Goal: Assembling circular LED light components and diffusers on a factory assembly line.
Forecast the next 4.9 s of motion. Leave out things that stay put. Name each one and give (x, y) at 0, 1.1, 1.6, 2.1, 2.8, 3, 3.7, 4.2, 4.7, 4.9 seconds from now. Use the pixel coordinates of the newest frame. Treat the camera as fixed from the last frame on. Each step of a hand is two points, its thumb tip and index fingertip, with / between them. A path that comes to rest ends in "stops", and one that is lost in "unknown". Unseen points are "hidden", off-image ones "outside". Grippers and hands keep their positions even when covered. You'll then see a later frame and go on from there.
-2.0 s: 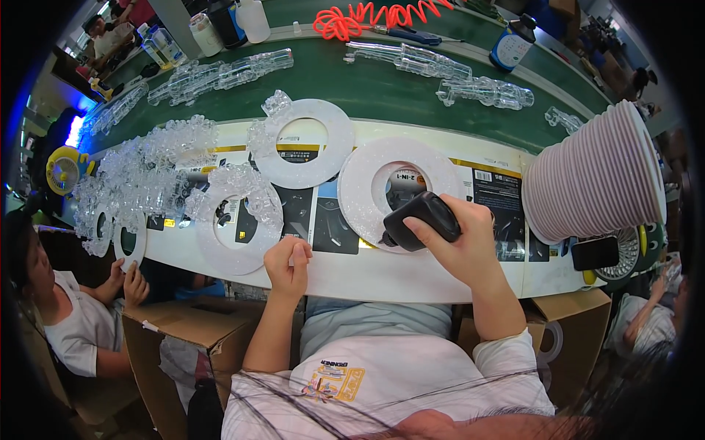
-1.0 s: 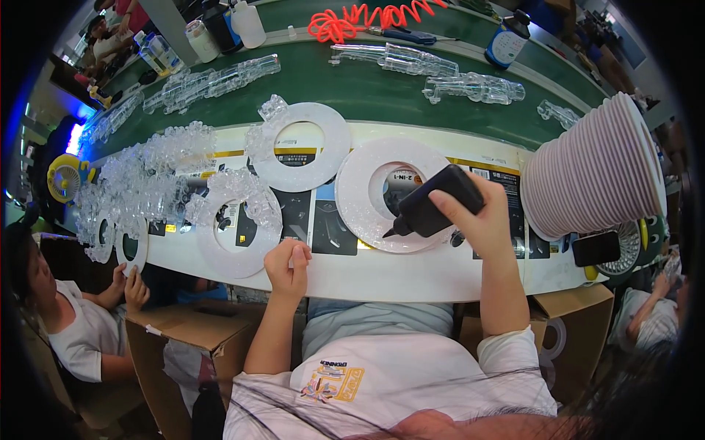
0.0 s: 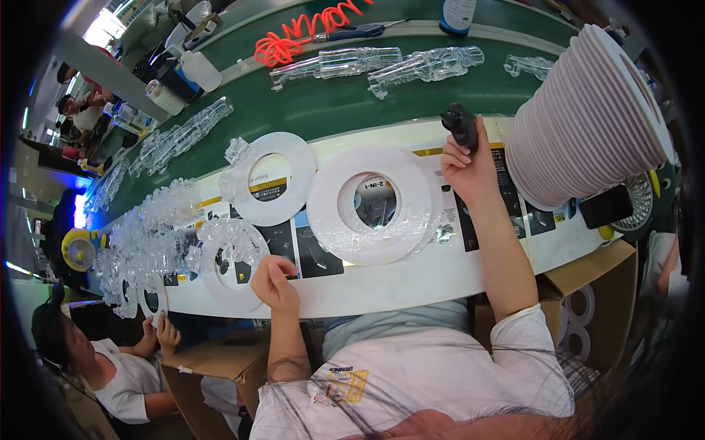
black glue bottle: (460, 128) (431, 211) (428, 211) (434, 209) (426, 227) (424, 227) (469, 162) (470, 124) (473, 103) (468, 109)
left hand: (270, 262)/(289, 268) (290, 236)/(305, 245) stops
right hand: (478, 118)/(464, 136) (420, 218)/(433, 198) (421, 226)/(428, 191) (431, 225)/(437, 187) (421, 244)/(427, 211) (418, 237)/(426, 219) (490, 137)/(474, 131) (490, 117)/(465, 118) (480, 121)/(465, 111) (458, 126)/(467, 111)

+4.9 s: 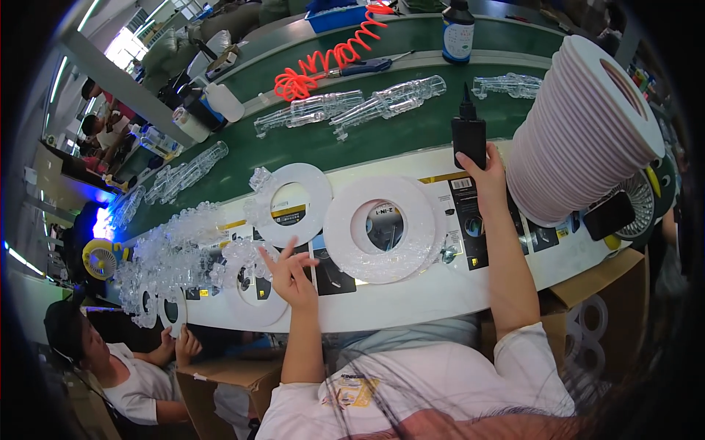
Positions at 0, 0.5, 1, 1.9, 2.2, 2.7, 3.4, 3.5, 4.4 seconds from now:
black glue bottle: (469, 137) (469, 144) (461, 150) (457, 152) (459, 152) stops
clear plastic toy gun shell: (391, 102) (391, 102) (391, 102) (377, 103) (376, 103) (350, 89) (213, 151) (212, 156) (197, 172)
left hand: (296, 257)/(302, 249) (309, 256)/(300, 238) (228, 179)/(224, 160) (316, 137)/(311, 126) (346, 129)/(340, 115) (315, 114)/(318, 96) (197, 184)/(192, 169) (198, 186)/(194, 170) (205, 190)/(201, 173)
right hand: (460, 155)/(469, 139) (457, 159)/(470, 145) (449, 160)/(461, 148) (448, 162)/(462, 156) (448, 162)/(462, 156) (449, 161)/(462, 154) (450, 163)/(464, 155) (451, 163)/(465, 156) (450, 166)/(470, 150)

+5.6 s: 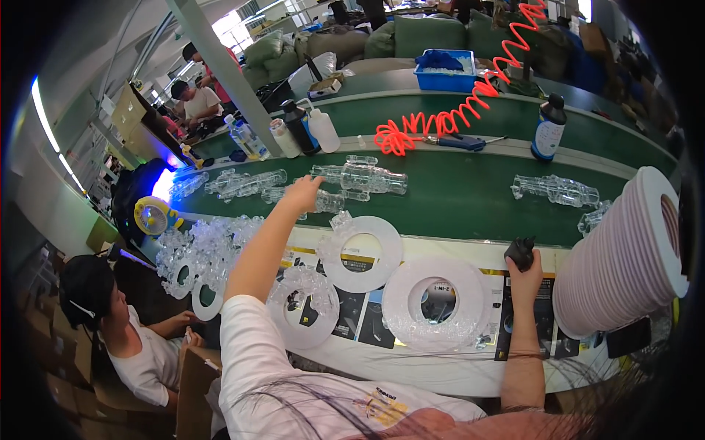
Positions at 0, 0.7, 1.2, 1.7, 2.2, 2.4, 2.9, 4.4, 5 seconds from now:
white ring with a few clear pieces: (361, 253) (367, 226) (448, 174) (441, 194) (446, 197) stops
left hand: (313, 209)/(320, 184) (358, 199)/(365, 179) (459, 175)/(471, 172) (463, 191)/(472, 186) (267, 218)/(266, 216) (267, 221)/(273, 217) (270, 234)/(281, 233) (402, 200)/(405, 177) unknown

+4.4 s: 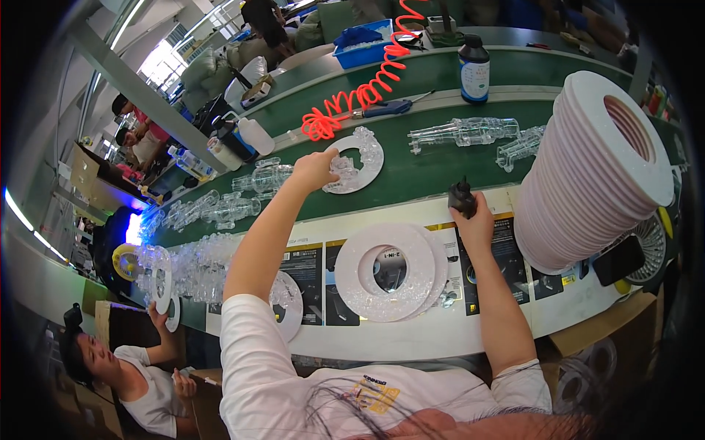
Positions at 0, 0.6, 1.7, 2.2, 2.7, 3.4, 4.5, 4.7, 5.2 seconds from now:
small clear plastic piece: (343, 170) hidden (334, 172) (331, 173) (326, 175) (323, 176) (315, 179) (313, 179) (304, 178)

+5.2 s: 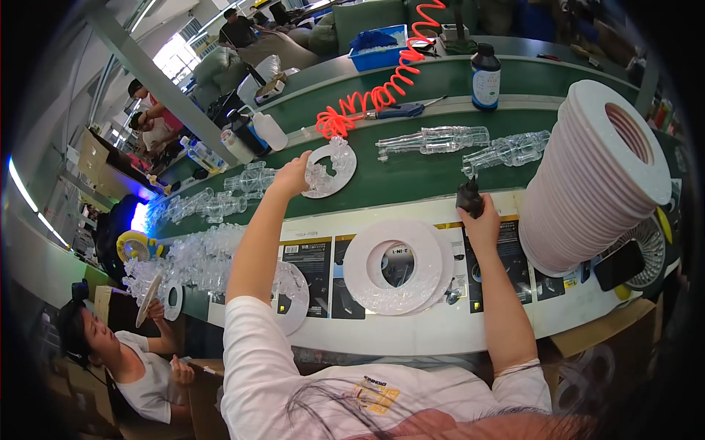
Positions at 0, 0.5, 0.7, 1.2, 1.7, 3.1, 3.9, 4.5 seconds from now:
small clear plastic piece: (316, 176) (314, 178) (296, 179) stops
white ring half covered with clear pieces: (145, 293) (145, 293) (145, 293) (145, 293) (145, 293) (181, 286) (228, 241) (237, 235)
left hand: (304, 185)/(309, 155) (297, 176)/(308, 164) (298, 178)/(307, 164) (346, 243)/(366, 206) (270, 268)/(269, 227) (179, 298)/(172, 291) (207, 244)/(192, 233) (219, 235)/(202, 225)
right hand: (460, 210)/(474, 202) (462, 211)/(475, 203) (462, 210)/(476, 202) (462, 209)/(475, 199) (466, 206)/(480, 193) (469, 207)/(483, 192) (464, 210)/(481, 194) (463, 211)/(478, 195)

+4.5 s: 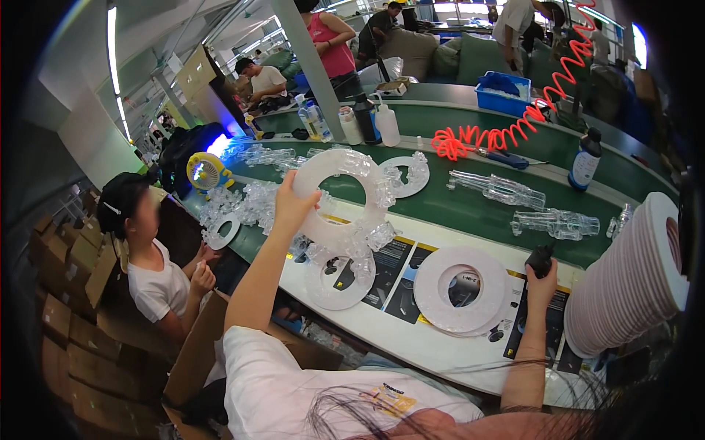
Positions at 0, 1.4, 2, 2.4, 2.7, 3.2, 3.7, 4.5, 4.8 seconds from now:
white ring half covered with clear pieces: (343, 200) (413, 273) (368, 312) (367, 328) (377, 325) (383, 325) (384, 325) (375, 331) (380, 339)
small white wipe: hidden hidden hidden hidden hidden hidden hidden (303, 357) (328, 361)
left hand: (321, 193)/(308, 177) (420, 266)/(426, 249) (228, 328)/(225, 322) (241, 337)/(240, 337) (237, 339)/(237, 341) (237, 335)/(235, 335) (234, 333)/(231, 331) (306, 359)/(298, 356) (333, 359)/(326, 362)
right hand: (529, 267)/(545, 258) (435, 308)/(463, 259) (430, 344)/(421, 298) (399, 360)/(394, 324) (399, 357)/(394, 323) (392, 360)/(386, 329) (391, 359)/(384, 330) (396, 357)/(387, 330) (401, 359)/(392, 339)

